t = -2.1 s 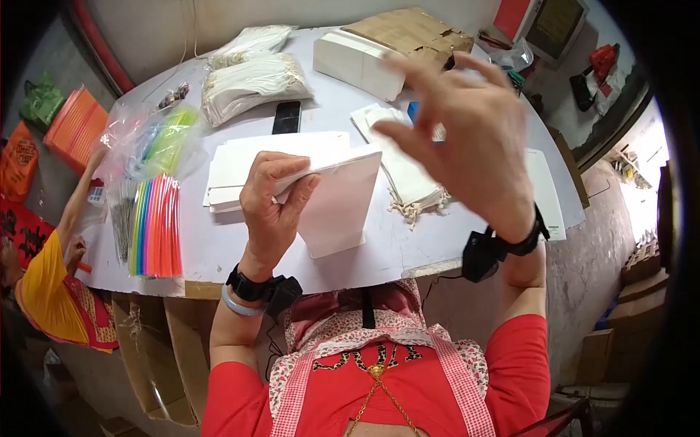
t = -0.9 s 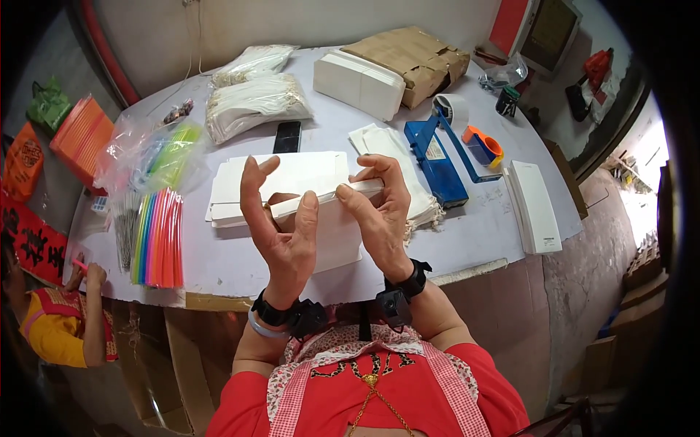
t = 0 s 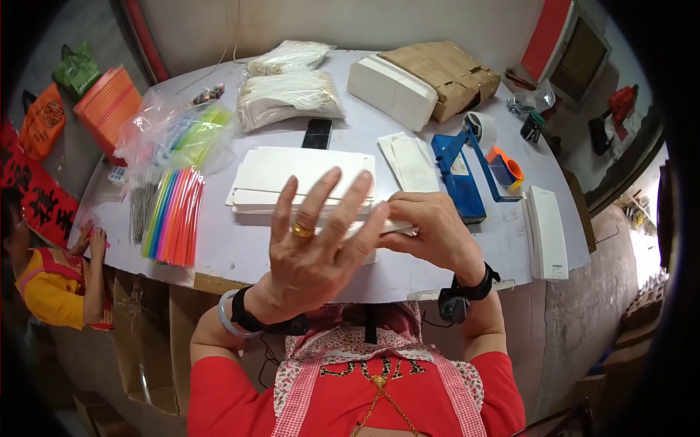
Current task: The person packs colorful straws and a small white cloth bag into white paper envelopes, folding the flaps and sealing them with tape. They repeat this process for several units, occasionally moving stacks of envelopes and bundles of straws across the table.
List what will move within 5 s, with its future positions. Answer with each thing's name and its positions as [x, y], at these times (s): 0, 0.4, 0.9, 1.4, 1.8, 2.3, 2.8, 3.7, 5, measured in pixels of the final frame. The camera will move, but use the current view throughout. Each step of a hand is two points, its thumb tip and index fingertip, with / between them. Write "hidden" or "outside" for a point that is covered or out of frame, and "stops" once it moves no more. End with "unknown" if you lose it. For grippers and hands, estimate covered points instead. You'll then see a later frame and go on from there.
white paper envelope box: [372, 235] [367, 238] [386, 234] [321, 273] [315, 274] stops
pack of colorful straws: [173, 215] [173, 215] [173, 215] [173, 215] [169, 218] [371, 203] [452, 267] [434, 234] [396, 253]
small white cloth bag: [412, 169] [412, 169] [412, 169] [412, 169] [412, 169] [412, 169] [414, 180] [450, 155] [410, 231]
left hand: [371, 232]/[370, 205] [361, 241]/[368, 217] [369, 241]/[373, 214] [153, 233]/[142, 224] [157, 240]/[154, 234] [326, 227]/[331, 219] [391, 144]/[389, 137] [403, 121]/[405, 123] [365, 220]/[360, 211]
right hand: [377, 236]/[378, 213] [380, 237]/[374, 221] [373, 252]/[367, 239] [323, 310]/[305, 293] [323, 298]/[307, 277] [391, 211]/[379, 195] [467, 281]/[460, 268] [454, 244]/[445, 233] [409, 249]/[404, 239]

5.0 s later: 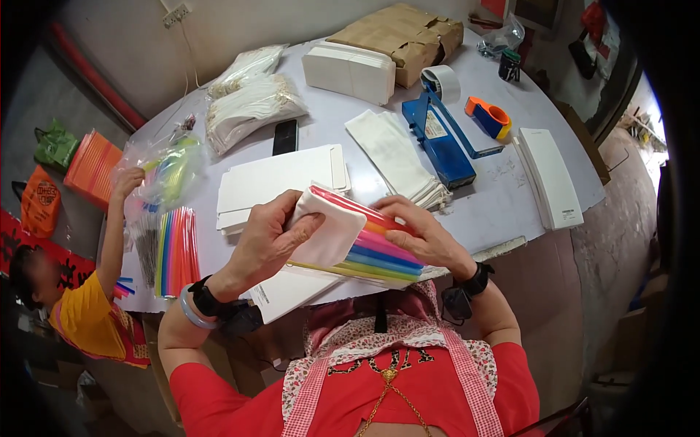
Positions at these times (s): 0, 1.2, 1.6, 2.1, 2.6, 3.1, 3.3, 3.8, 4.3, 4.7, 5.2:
white paper envelope box: [297, 286] [312, 260] [316, 258] [312, 274] [320, 230] [268, 252] [247, 255] [253, 264] [276, 270] [268, 272] [272, 264]
pack of colorful straws: [366, 243] [424, 252] [427, 254] [449, 222] [408, 89] [266, 192] [269, 193] [296, 218] [294, 245] [296, 244] [289, 241]
small white cloth bag: [328, 232] [382, 241] [387, 243] [357, 240] [285, 105] [230, 228] [228, 219] [235, 227] [242, 234] [229, 244] hidden
left hand: [320, 218]/[317, 209] [323, 292]/[325, 246] [326, 291]/[328, 246] [345, 263]/[353, 225] [326, 216]/[316, 171] [264, 229]/[236, 188] [232, 236]/[207, 212] [246, 255]/[234, 232] [255, 269]/[230, 252] [247, 264]/[220, 245] [244, 262]/[237, 249]
right hand: [382, 235]/[379, 224] [388, 240]/[403, 229] [392, 244]/[405, 235] [367, 251]/[377, 229] outside [264, 222]/[261, 183] [256, 214]/[250, 176] [248, 206]/[253, 199] [265, 222]/[263, 229] [272, 218]/[278, 215] [258, 234]/[264, 225]

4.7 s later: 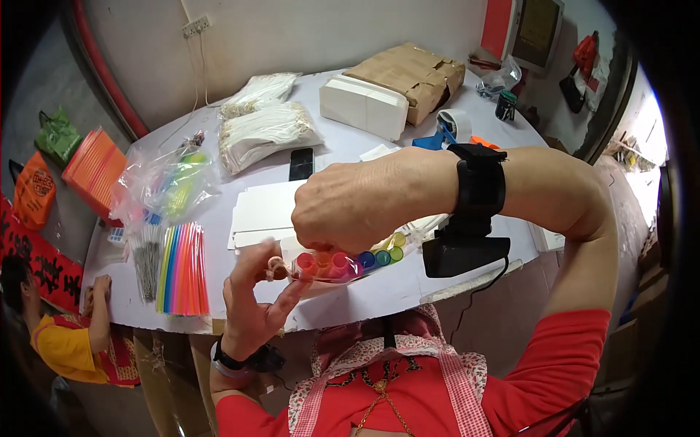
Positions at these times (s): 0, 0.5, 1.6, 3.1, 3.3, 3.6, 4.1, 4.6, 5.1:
white paper envelope box: [328, 286] [332, 279] [298, 273] [331, 258] [338, 250] [342, 244] [349, 246] [340, 252] [337, 256]
pack of colorful straws: [348, 262] [338, 261] [285, 241] hidden hidden hidden hidden hidden hidden
small white cloth bag: [282, 260] hidden hidden [328, 231] [331, 223] [341, 208] [343, 210] stops
left hand: [306, 279]/[284, 258] [301, 278]/[304, 263] [255, 243]/[256, 228] [299, 251]/[298, 242] [308, 244]/[314, 229] [334, 242]/[345, 216] [347, 236]/[351, 210] [334, 213]/[341, 194] [338, 206]/[327, 202]
right hand: [336, 236]/[338, 234] [318, 251]/[323, 242] [309, 227]/[311, 222] [360, 217]/[359, 209] [364, 214]/[366, 212] [373, 203]/[362, 186] [356, 199]/[338, 196] [351, 204]/[333, 192] [350, 225]/[334, 195]

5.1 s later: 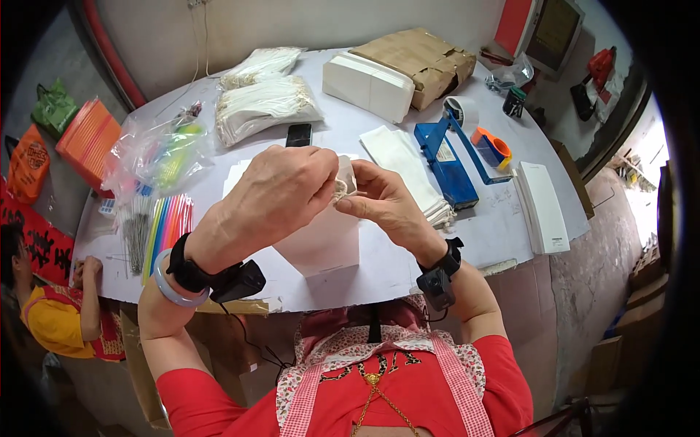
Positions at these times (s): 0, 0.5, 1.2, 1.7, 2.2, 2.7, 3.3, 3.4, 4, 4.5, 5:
small white cloth bag: [340, 191] [326, 196] [305, 204] [309, 204] [310, 203] [317, 202] hidden hidden hidden hidden hidden
left hand: [331, 183]/[319, 179] [324, 204]/[320, 193] [262, 210]/[255, 195] [283, 220]/[277, 203] [280, 218]/[262, 215] [280, 211]/[266, 202] [300, 234]/[293, 224] [305, 242]/[300, 233] [299, 219]/[300, 207] [286, 204]/[291, 193] [276, 221]/[274, 210]
right hand: [342, 205]/[327, 171] [342, 190]/[328, 172] [350, 184]/[336, 164] [345, 188]/[329, 167] [347, 189]/[337, 179] [361, 189]/[337, 173] [350, 232]/[350, 225] [349, 234]/[347, 228] [337, 213]/[344, 202] [332, 207]/[345, 199] [349, 212]/[352, 197]

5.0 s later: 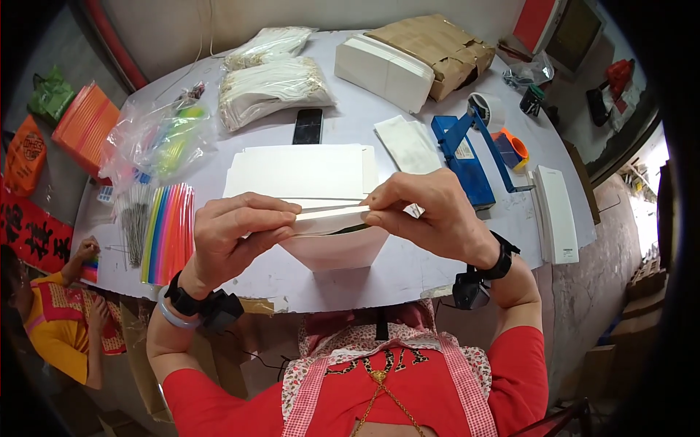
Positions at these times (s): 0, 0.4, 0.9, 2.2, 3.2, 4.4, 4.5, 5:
white paper envelope box: [337, 243] [349, 247] [358, 246] [350, 241] [351, 242] [360, 257] [378, 250] [395, 261]
left hand: [289, 233]/[286, 221] [337, 227]/[338, 204] [338, 223]/[349, 210] [338, 217]/[351, 208] [336, 225]/[349, 211] [356, 251]/[345, 238] [382, 243]/[375, 232] [367, 262]/[379, 253]
right hand: [372, 225]/[376, 208] [375, 243]/[379, 219] [380, 224]/[382, 201] [388, 228]/[383, 205] [388, 236]/[387, 220] [387, 246]/[401, 231] [398, 239]/[411, 227] [414, 255]/[424, 245]

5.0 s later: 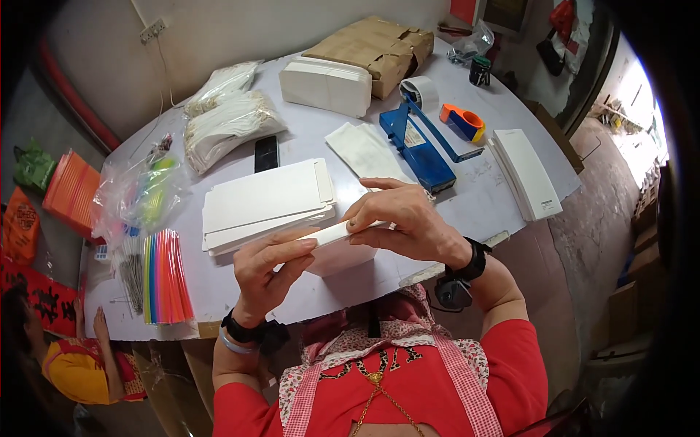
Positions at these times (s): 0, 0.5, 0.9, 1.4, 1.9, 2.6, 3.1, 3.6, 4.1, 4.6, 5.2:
white paper envelope box: [337, 251] [347, 238] [351, 236] [349, 237] [340, 228] [327, 245] [335, 241] [329, 238] [329, 239] [338, 233] [343, 246]
strip of clear tape: hidden hidden [452, 137] [475, 167] [399, 268] [331, 215] hidden hidden hidden hidden hidden
left hand: [314, 257]/[316, 246] [310, 228]/[303, 222] [309, 223]/[303, 219] [314, 230]/[305, 227] [310, 210]/[306, 205] [325, 232]/[317, 220] [314, 224]/[311, 212] [307, 216]/[309, 206] [335, 229]/[310, 211] [328, 230]/[308, 219] [335, 240]/[317, 234]
right hand: [356, 243]/[361, 231] [381, 184]/[374, 168] [457, 134]/[460, 149] [479, 161]/[484, 173] [403, 264]/[400, 258] [338, 217]/[336, 209] [368, 239]/[362, 226] [337, 231]/[336, 218] [332, 225]/[333, 213] [355, 236]/[393, 137] [347, 241]/[376, 165]

